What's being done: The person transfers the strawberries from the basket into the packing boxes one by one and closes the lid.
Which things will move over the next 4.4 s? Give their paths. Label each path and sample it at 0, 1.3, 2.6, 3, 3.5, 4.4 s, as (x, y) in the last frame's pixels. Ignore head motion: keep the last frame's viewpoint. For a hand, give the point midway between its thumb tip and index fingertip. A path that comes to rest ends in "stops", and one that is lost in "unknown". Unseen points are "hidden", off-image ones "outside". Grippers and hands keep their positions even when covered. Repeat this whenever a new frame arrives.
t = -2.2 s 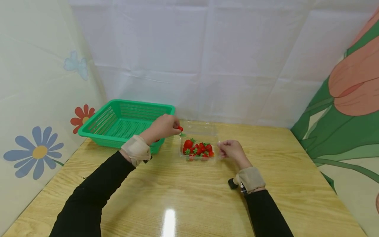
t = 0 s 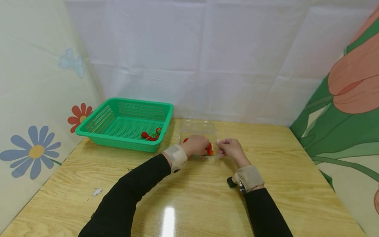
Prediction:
left hand: (212, 151) (194, 129) (155, 130) (155, 133) (154, 135) (153, 130)

